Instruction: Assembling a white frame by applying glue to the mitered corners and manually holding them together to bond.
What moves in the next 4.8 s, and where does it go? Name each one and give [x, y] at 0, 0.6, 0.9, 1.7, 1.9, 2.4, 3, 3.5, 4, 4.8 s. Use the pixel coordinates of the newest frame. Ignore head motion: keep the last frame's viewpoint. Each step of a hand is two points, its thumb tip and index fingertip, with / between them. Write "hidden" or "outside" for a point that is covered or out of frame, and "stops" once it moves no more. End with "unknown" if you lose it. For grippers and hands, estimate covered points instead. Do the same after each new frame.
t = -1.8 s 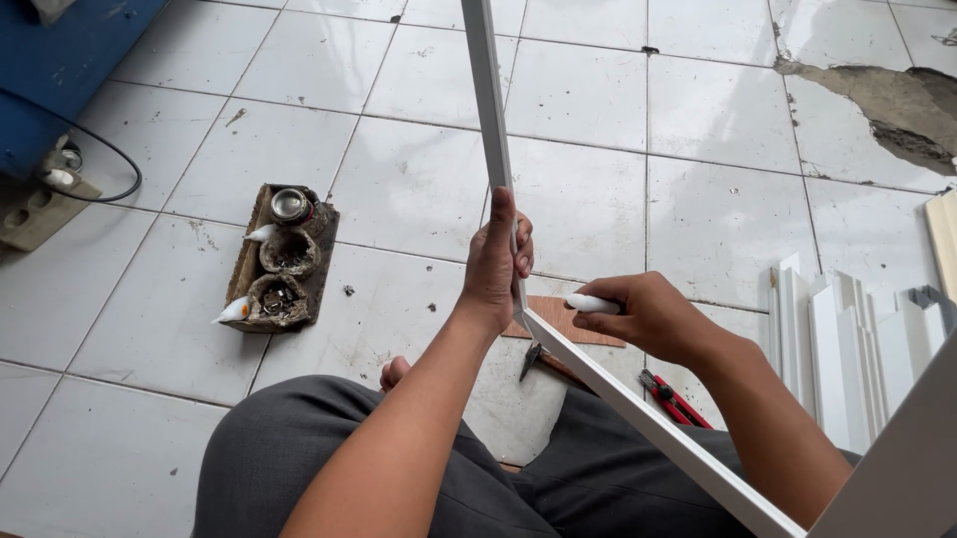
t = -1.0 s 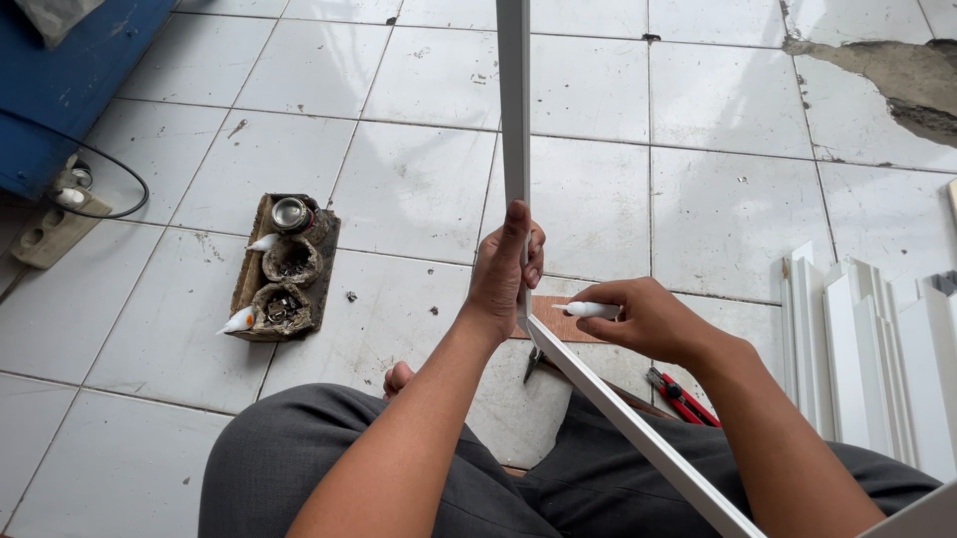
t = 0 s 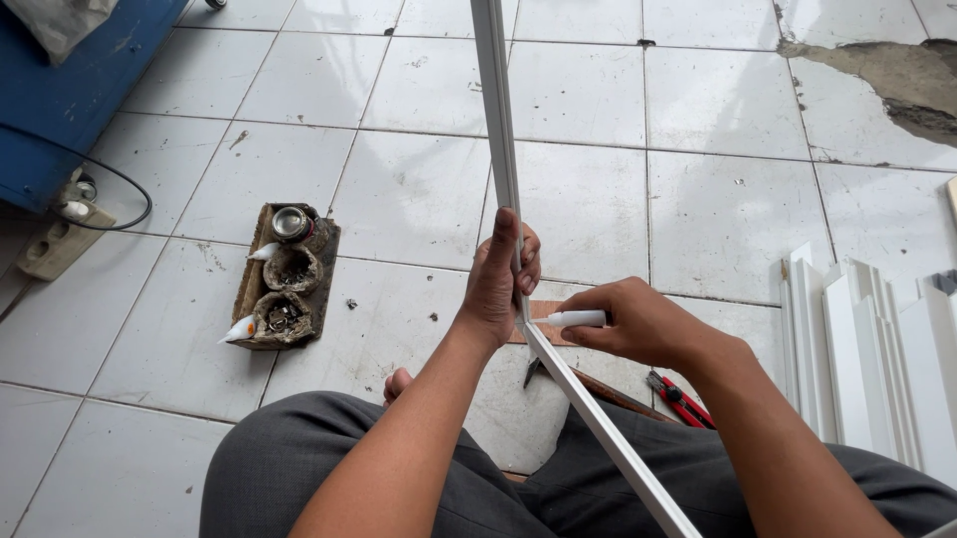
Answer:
white mitered picture frame: [502, 155] [502, 155] [503, 156] [459, 145] [445, 144] [441, 151] [436, 161] [441, 162] [443, 169] [443, 174]
small white glue bottle: [577, 318] [577, 317] [577, 317] [671, 286] [664, 291] hidden hidden hidden hidden hidden
left hand: [495, 209]/[522, 263] [495, 208]/[522, 262] [495, 207]/[522, 260] [469, 197]/[506, 245] [461, 193]/[501, 237] [503, 198]/[518, 227] [491, 201]/[506, 222] [490, 204]/[507, 220] [489, 208]/[508, 221] [490, 213]/[507, 226]
right hand: [576, 343]/[557, 320] [575, 342]/[557, 321] [574, 341]/[557, 320] [659, 300]/[665, 280] [672, 310]/[691, 263] [675, 219]/[663, 245] [654, 204]/[651, 224] stops

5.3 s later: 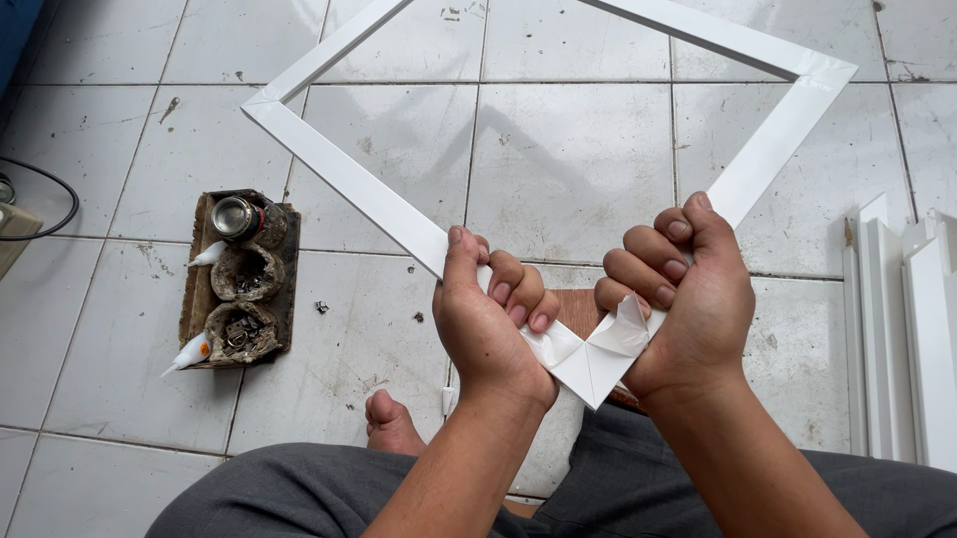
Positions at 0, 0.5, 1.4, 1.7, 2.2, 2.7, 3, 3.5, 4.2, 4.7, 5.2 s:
right hand: [703, 201]/[691, 231] [705, 199]/[689, 234] [695, 201]/[681, 231] [692, 202]/[678, 232] [692, 200]/[678, 230] [678, 207]/[669, 231] stops

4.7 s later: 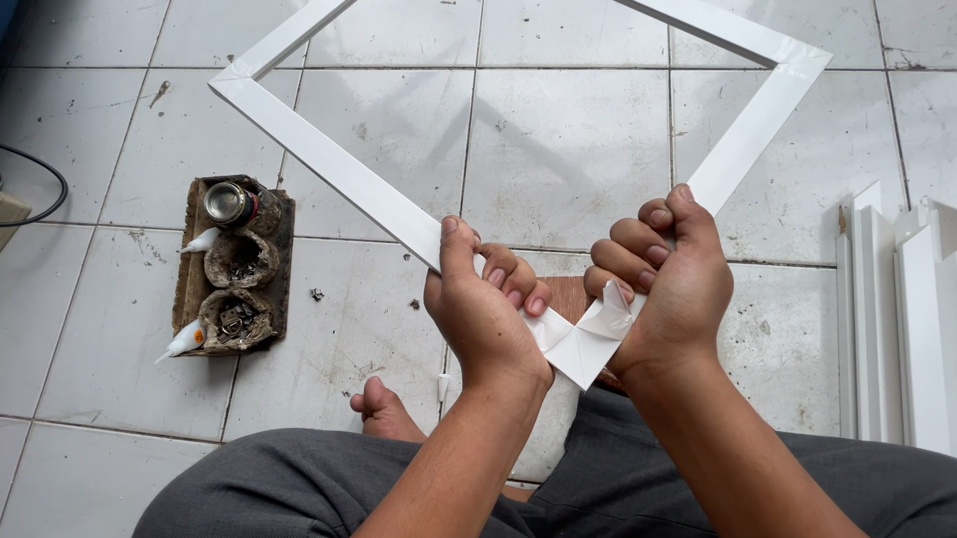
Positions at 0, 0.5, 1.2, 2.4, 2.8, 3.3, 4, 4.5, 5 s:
white mitered picture frame: [348, 176] [347, 172] [342, 165] [319, 156] stops

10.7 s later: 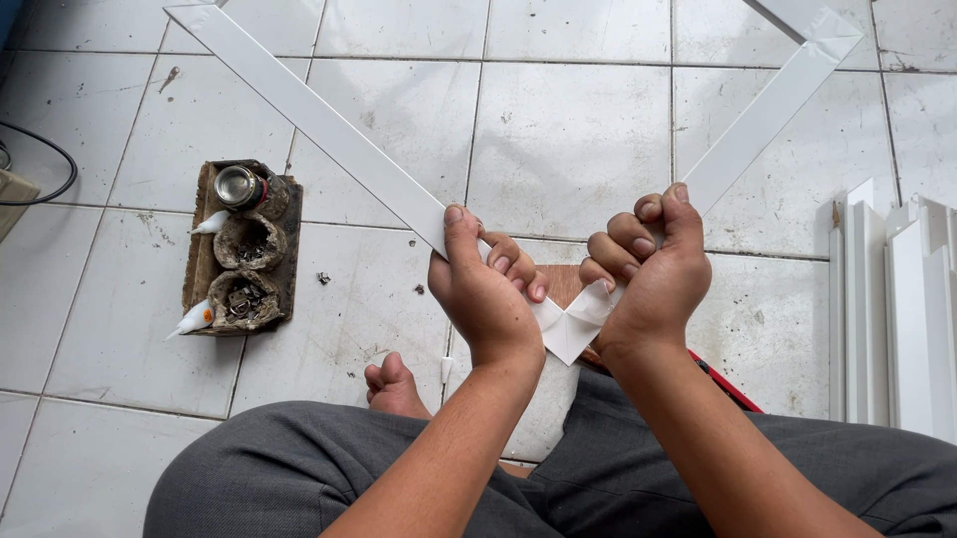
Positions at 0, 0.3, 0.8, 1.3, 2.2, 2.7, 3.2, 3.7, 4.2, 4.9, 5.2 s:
white mitered picture frame: [333, 134] [334, 136] [364, 191] [391, 230] [389, 228] [390, 224] [389, 223] [389, 220] [388, 220] [394, 227] [395, 229]
left hand: [452, 210]/[476, 234] [453, 211]/[473, 235] [450, 241]/[472, 260] [459, 262]/[479, 273] stops
right hand: [680, 191]/[657, 216] [679, 193]/[656, 219] [634, 225]/[620, 246] [616, 245]/[604, 261] [624, 248]/[611, 264] stops

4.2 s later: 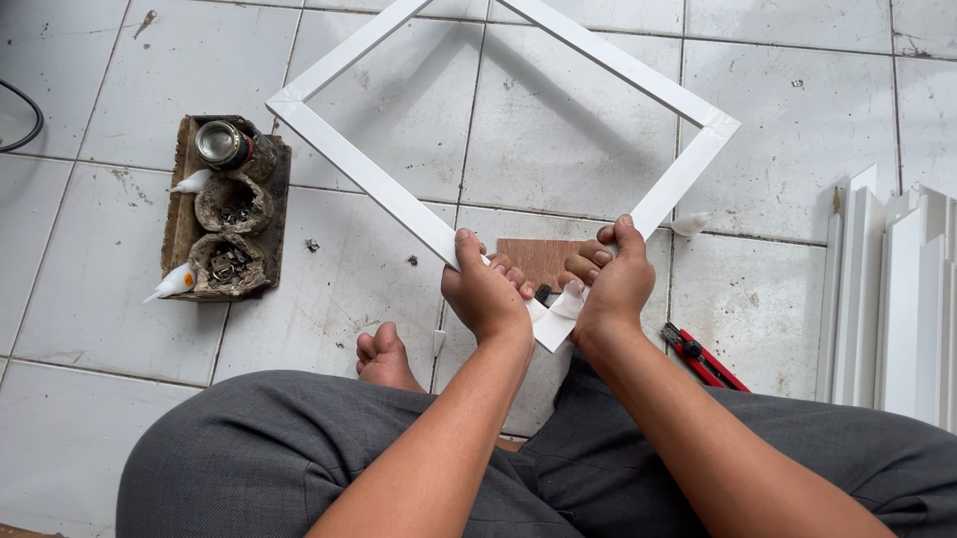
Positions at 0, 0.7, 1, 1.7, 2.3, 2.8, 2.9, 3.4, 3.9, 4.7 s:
white mitered picture frame: [380, 187] [386, 195] [387, 196] [379, 185] [413, 200] [413, 202] [417, 205] [417, 209] [417, 208] [430, 212]
left hand: [460, 232]/[481, 248] [462, 236]/[483, 248] [461, 234]/[481, 246] [457, 217]/[470, 232] [512, 272]/[534, 282] [563, 287]/[550, 292] [558, 286]/[549, 294] [562, 289]/[550, 294] [590, 303]/[560, 302] [492, 309]/[519, 306]
right hand: [629, 219]/[612, 236] [628, 221]/[612, 235] [627, 220]/[611, 234] [629, 204]/[616, 208] [659, 206]/[624, 198] [662, 211]/[630, 201] [661, 210]/[630, 200] [659, 211]/[627, 200] [664, 210]/[632, 202] [676, 206]/[640, 192]

